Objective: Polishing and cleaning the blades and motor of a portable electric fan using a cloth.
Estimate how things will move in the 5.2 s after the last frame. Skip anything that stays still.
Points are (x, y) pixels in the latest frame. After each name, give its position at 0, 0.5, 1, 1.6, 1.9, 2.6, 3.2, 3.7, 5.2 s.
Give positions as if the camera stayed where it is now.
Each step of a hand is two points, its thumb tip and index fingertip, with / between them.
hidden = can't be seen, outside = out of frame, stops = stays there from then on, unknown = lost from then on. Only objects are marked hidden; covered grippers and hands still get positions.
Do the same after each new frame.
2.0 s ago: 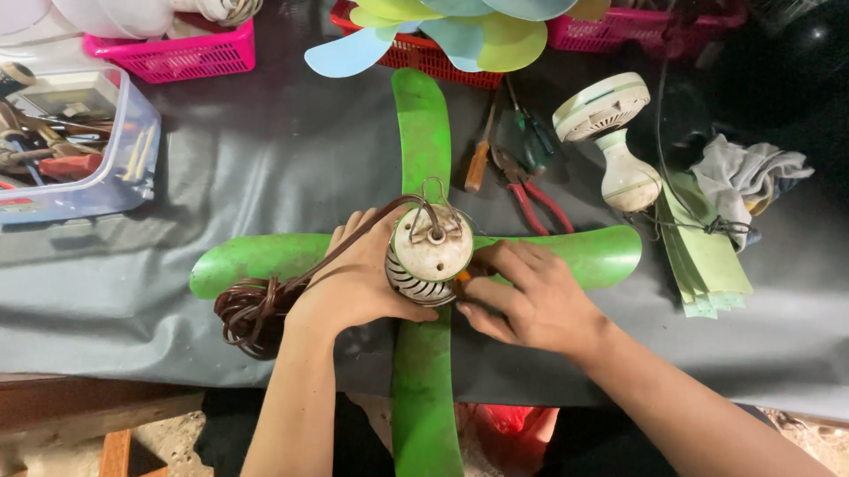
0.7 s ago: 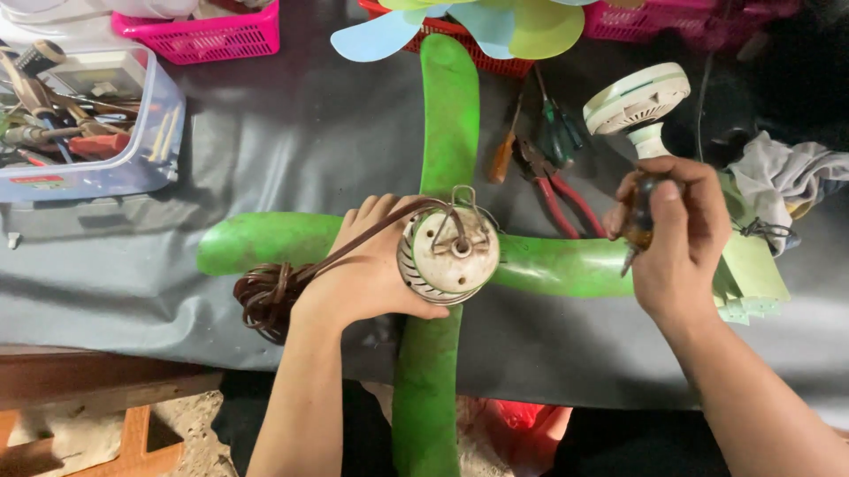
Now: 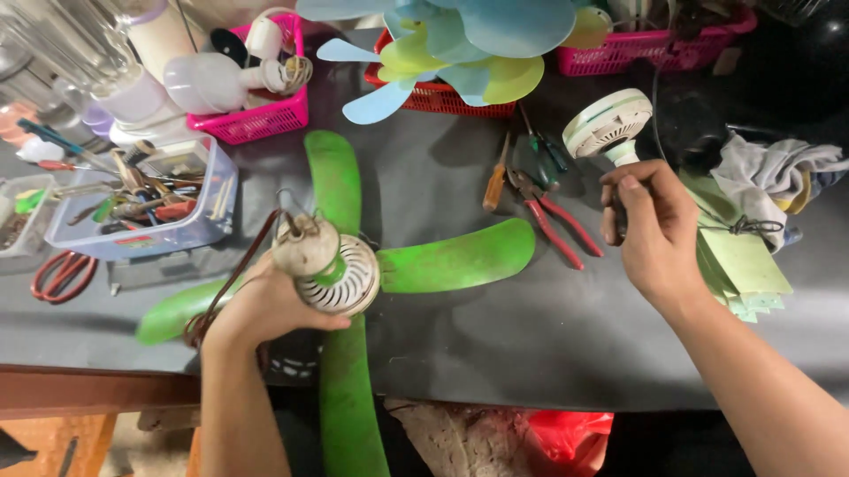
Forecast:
small ceiling fan with green blades and brown cord: (334, 273) (345, 199) (337, 203) (337, 203) (337, 203) (339, 199) (433, 263) stops
stubby black and amber screwdriver: (620, 212) (642, 200) hidden hidden hidden hidden (563, 158) (500, 200) (464, 213)
left hand: (351, 324)/(325, 235) (362, 239)/(320, 186) (474, 300)/(490, 258) (490, 307)/(494, 268) (486, 312)/(489, 272) (339, 171)/(341, 167) (448, 252)/(435, 234) (445, 260)/(435, 235) (444, 249)/(433, 235)
right hand: (631, 178)/(610, 193) (615, 185)/(614, 200) (659, 116)/(681, 78) (652, 135)/(694, 68) (643, 125)/(679, 85) (689, 99)/(683, 53) (546, 174)/(546, 139) (496, 208)/(498, 172) (457, 223)/(448, 194)

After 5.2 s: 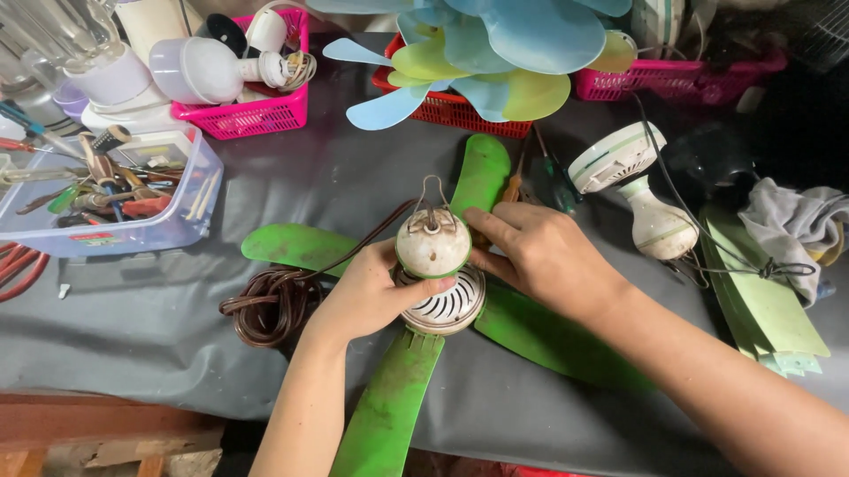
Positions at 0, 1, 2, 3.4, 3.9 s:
left hand: (456, 279)/(441, 261) (457, 283)/(441, 265) (456, 286)/(437, 274) stops
right hand: (471, 250)/(463, 215) (469, 255)/(460, 217) (468, 262)/(454, 228) (476, 265)/(485, 230) (476, 265)/(464, 230)

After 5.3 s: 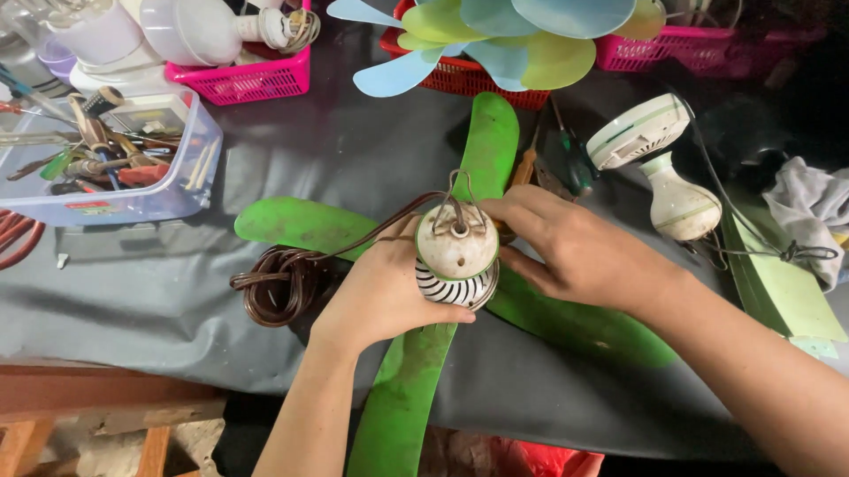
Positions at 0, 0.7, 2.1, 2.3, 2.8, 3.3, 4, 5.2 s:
small ceiling fan with green blades and brown cord: (456, 269) (451, 275) (458, 283) (459, 284) (461, 285) (462, 281) (504, 259) (512, 236)
stubby black and amber screwdriver: hidden hidden (513, 234) (516, 238) (548, 189) (573, 243) hidden (615, 309)
left hand: (479, 324)/(452, 229) (472, 335)/(449, 217) (444, 348)/(448, 233) (445, 351)/(446, 236) (449, 351)/(448, 240) (449, 344)/(434, 238) (515, 318)/(457, 219) (531, 288)/(471, 203)
right hand: (492, 248)/(469, 210) (484, 252)/(475, 211) (506, 272)/(492, 223) (506, 268)/(488, 239) (530, 209)/(553, 180) (585, 253)/(561, 219) (519, 274)/(508, 232) (581, 334)/(587, 240)

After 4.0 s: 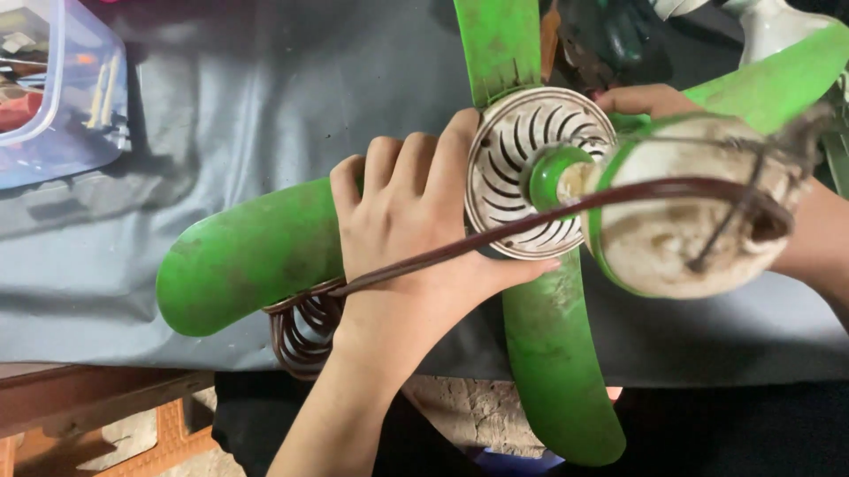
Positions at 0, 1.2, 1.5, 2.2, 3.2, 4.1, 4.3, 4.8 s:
small ceiling fan with green blades and brown cord: (541, 179) (579, 140) (580, 139) (533, 166) (541, 185) (554, 189) (553, 185) (553, 182)
stubby black and amber screwdriver: hidden (691, 228) (693, 235) (662, 199) hidden hidden hidden hidden
left hand: (556, 257)/(469, 125) (627, 229)/(498, 90) (603, 196)/(499, 136) (510, 231)/(490, 75) (530, 290)/(497, 121) (543, 297)/(493, 120) (547, 294)/(495, 120) (550, 286)/(500, 116)
right hand: (537, 192)/(519, 140) (641, 265)/(646, 135) (661, 266)/(651, 147) (624, 227)/(615, 115) (623, 205)/(607, 155) (624, 208)/(608, 128) (654, 162)/(629, 116) (644, 164)/(639, 112)

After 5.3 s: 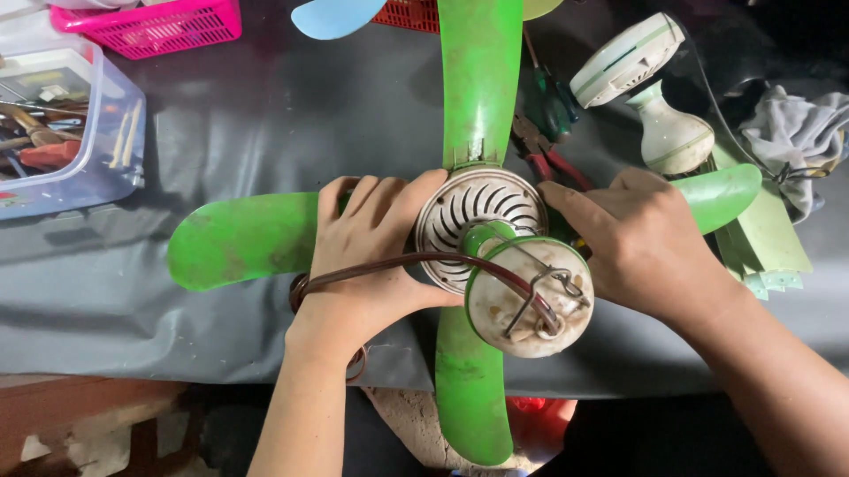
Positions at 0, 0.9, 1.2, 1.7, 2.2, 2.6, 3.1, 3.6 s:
small ceiling fan with green blades and brown cord: (483, 233) (446, 248) (451, 241) (459, 228) (463, 224) (467, 229) (437, 228) (438, 236)
stubby black and amber screwdriver: hidden (531, 277) (517, 253) (511, 240) (518, 241) (541, 232) (612, 168) hidden
left hand: (471, 294)/(444, 180) (443, 318)/(415, 211) (447, 304)/(423, 207) (457, 289)/(427, 182) (494, 283)/(431, 192) (505, 289)/(463, 180) (464, 289)/(424, 184) (466, 298)/(417, 184)
right hand: (540, 238)/(553, 188) (509, 306)/(509, 265) (499, 272)/(520, 256) (493, 259)/(505, 224) (490, 269)/(518, 233) (538, 272)/(515, 241) (610, 183)/(638, 168) (592, 141)/(577, 123)

